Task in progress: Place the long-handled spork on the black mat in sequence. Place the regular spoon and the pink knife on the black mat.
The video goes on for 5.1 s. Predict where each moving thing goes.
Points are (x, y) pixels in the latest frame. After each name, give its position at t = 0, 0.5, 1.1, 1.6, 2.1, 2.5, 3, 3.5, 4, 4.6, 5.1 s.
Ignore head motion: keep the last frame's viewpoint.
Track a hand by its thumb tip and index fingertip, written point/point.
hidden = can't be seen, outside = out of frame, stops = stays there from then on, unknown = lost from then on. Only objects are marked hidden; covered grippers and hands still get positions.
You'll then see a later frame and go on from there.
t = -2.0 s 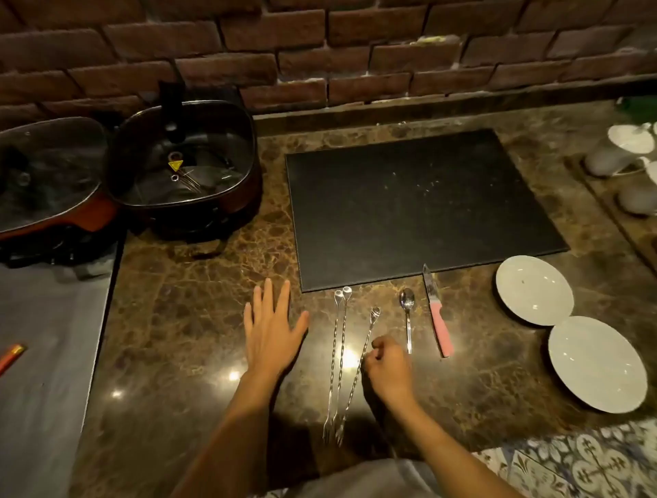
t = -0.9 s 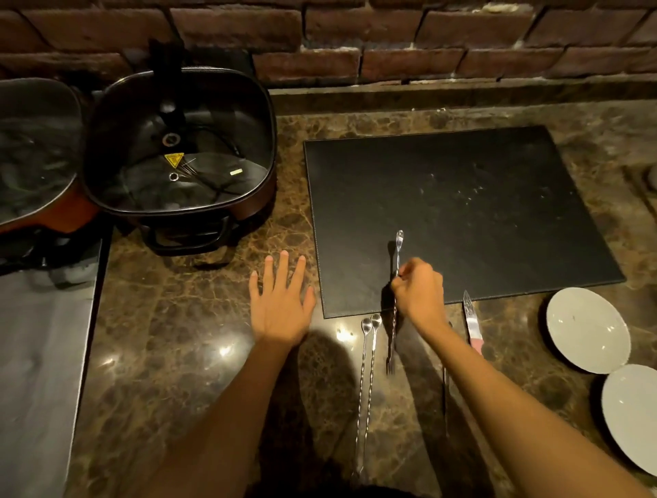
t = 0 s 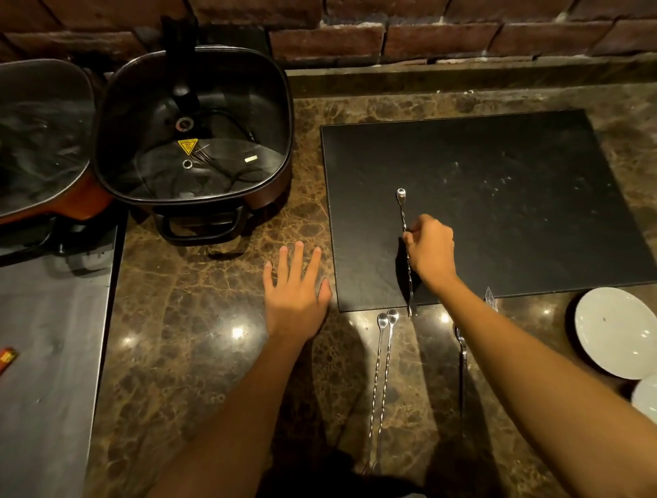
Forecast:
long twisted metal spork: (386, 386) (386, 386) (394, 357) (391, 264) stops
long twisted metal spork: (375, 390) (375, 390) (375, 390) (375, 390) (375, 390) (372, 392) (371, 395) (358, 270) (354, 261) stops
regular metal spoon: (462, 375) (462, 375) (462, 375) (462, 375) (462, 375) (462, 375) (462, 375) (462, 375) (462, 375) (462, 375) (468, 358)
right hand: (408, 234)/(413, 236) (391, 383)/(390, 384) (398, 353)/(395, 350) (393, 253)/(393, 251) (394, 276)/(394, 276) (379, 380)/(383, 384) (383, 385)/(377, 389) (364, 253)/(366, 252) (358, 244)/(360, 246) (469, 350)/(469, 349) (465, 364)/(465, 365)

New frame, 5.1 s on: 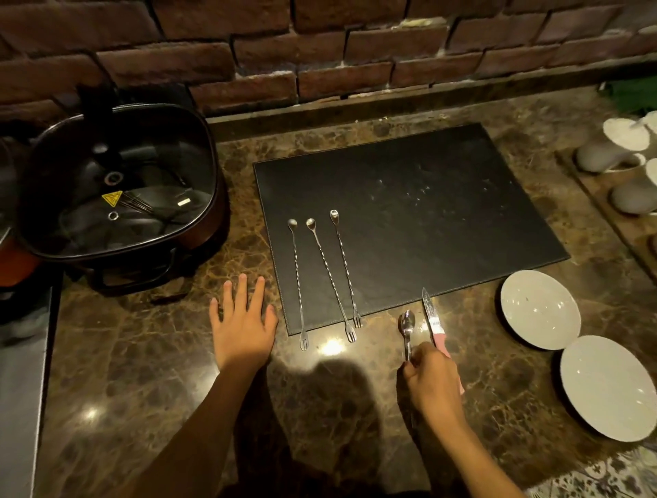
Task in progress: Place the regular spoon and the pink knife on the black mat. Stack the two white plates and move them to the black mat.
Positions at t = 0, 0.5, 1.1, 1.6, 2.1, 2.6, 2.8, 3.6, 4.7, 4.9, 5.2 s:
regular metal spoon: (409, 356) (383, 253) stops
pink-handled knife: (438, 336) (438, 336) (438, 336) (438, 336) (462, 331) (433, 243) (426, 238) stops
white plate: (610, 388) (610, 388) (610, 388) (610, 388) (610, 388) (610, 388) (610, 388) (610, 388) (534, 312) stops
left hand: (267, 307)/(256, 281) (264, 307)/(256, 280) (264, 307)/(256, 282) (295, 304)/(280, 273) (423, 366)/(423, 331) (421, 363)/(420, 328) (423, 363)/(421, 328) (519, 367)/(518, 359) (509, 323)/(525, 323) (510, 322)/(532, 324) (510, 322)/(516, 310)
right hand: (412, 363)/(411, 364) (388, 255)/(388, 254) (401, 252)/(405, 253) (436, 351)/(449, 355) (457, 344)/(460, 339) (432, 251)/(438, 246) (427, 244)/(433, 239) (652, 336)/(648, 345) (576, 292)/(565, 294) (573, 292)/(560, 291) (578, 302)/(557, 292)

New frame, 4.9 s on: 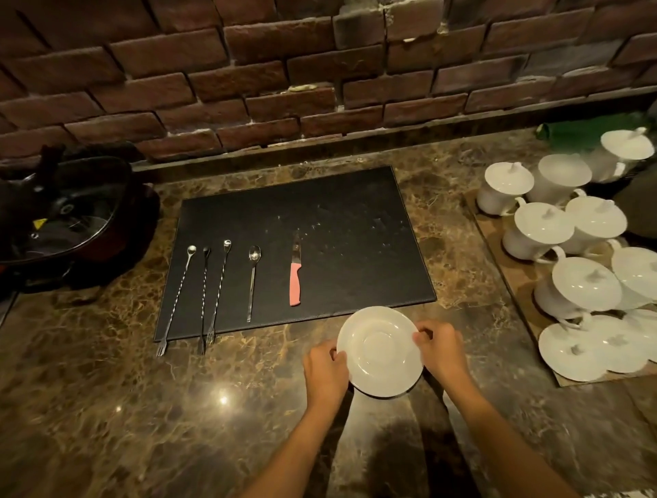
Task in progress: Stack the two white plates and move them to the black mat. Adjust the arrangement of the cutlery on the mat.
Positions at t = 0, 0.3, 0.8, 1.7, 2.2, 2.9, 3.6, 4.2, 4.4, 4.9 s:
long twisted metal spork: (177, 300) (177, 300) (177, 300) (177, 300) (177, 300) (176, 300) (174, 283) stops
white plate: (380, 351) (380, 351) (383, 279) (388, 270) stops
left hand: (337, 355)/(350, 358) (340, 355)/(352, 344) (345, 284)/(355, 277) (245, 319)/(251, 309) (129, 322)/(120, 299) (156, 293)/(152, 271) stops
right hand: (417, 334)/(407, 332) (419, 344)/(400, 331) (419, 273)/(408, 271) (409, 313)/(401, 315) (239, 349)/(224, 348) (170, 291)/(174, 292) (169, 275)/(167, 278) (168, 276)/(170, 277) (168, 271)/(172, 275) (203, 286)/(202, 289)

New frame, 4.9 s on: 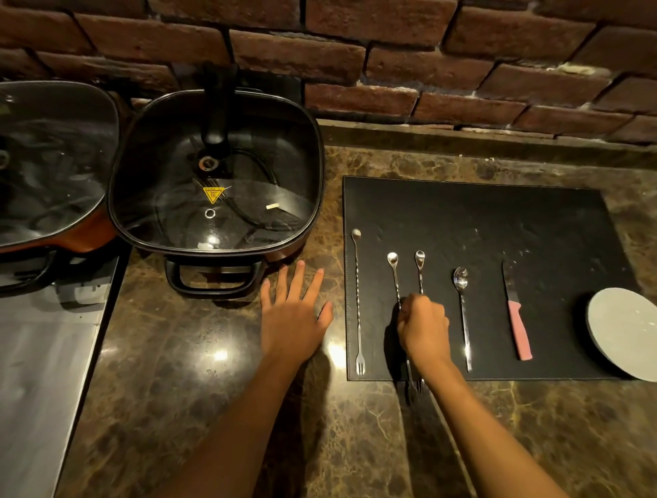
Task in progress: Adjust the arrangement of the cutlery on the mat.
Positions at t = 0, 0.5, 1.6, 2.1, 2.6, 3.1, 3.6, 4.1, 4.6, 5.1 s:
long twisted metal spork: (421, 290) (421, 290) (422, 320) (407, 302) (400, 300) stops
long twisted metal spork: (401, 323) (380, 303) stops
regular metal spoon: (464, 316) (464, 316) (464, 316) (464, 316) (464, 316) (464, 316) (464, 316) (454, 306) stops
left hand: (327, 303)/(316, 270) (326, 301)/(316, 269) (325, 301)/(314, 271) (326, 301)/(315, 270) (325, 302)/(314, 270) (325, 302)/(314, 270) (324, 302)/(314, 270) (322, 301)/(312, 271) (320, 302)/(311, 271) (367, 314)/(349, 279)
right hand: (413, 317)/(406, 318) (385, 286)/(383, 290) (421, 306)/(426, 305) (412, 300)/(410, 300) (404, 296)/(405, 298) (408, 299)/(405, 301) (448, 301)/(455, 302) (460, 313)/(458, 308) (454, 304)/(456, 302) (532, 324)/(532, 322)

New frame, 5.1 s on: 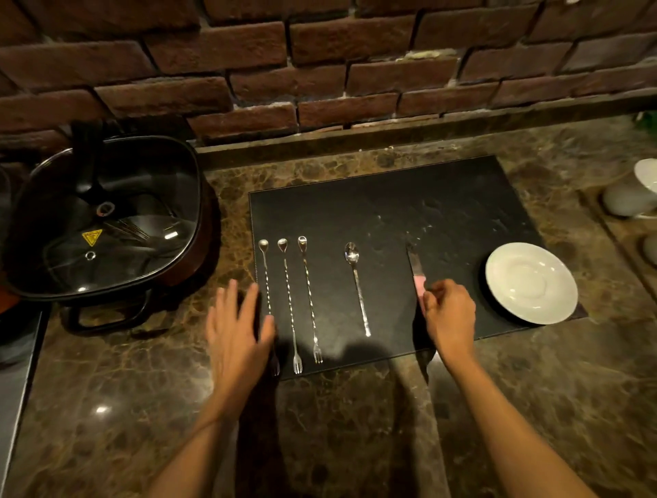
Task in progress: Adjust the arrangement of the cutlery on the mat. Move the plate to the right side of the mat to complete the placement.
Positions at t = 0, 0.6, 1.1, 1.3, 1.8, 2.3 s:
pink-handled knife: (421, 286) (420, 283) (408, 279) stops
white plate: (531, 283) (531, 283) (531, 283) (531, 283) (526, 284) (498, 252)
left hand: (268, 317)/(252, 287) (447, 440)/(440, 390) (445, 441)/(444, 384) (449, 442)/(443, 390) (511, 298)/(497, 276) (482, 264)/(477, 243)
right hand: (430, 293)/(432, 292) (425, 302)/(430, 297) (410, 293)/(418, 286) (449, 290)/(455, 293) (575, 289)/(562, 280) (543, 256)/(531, 245)

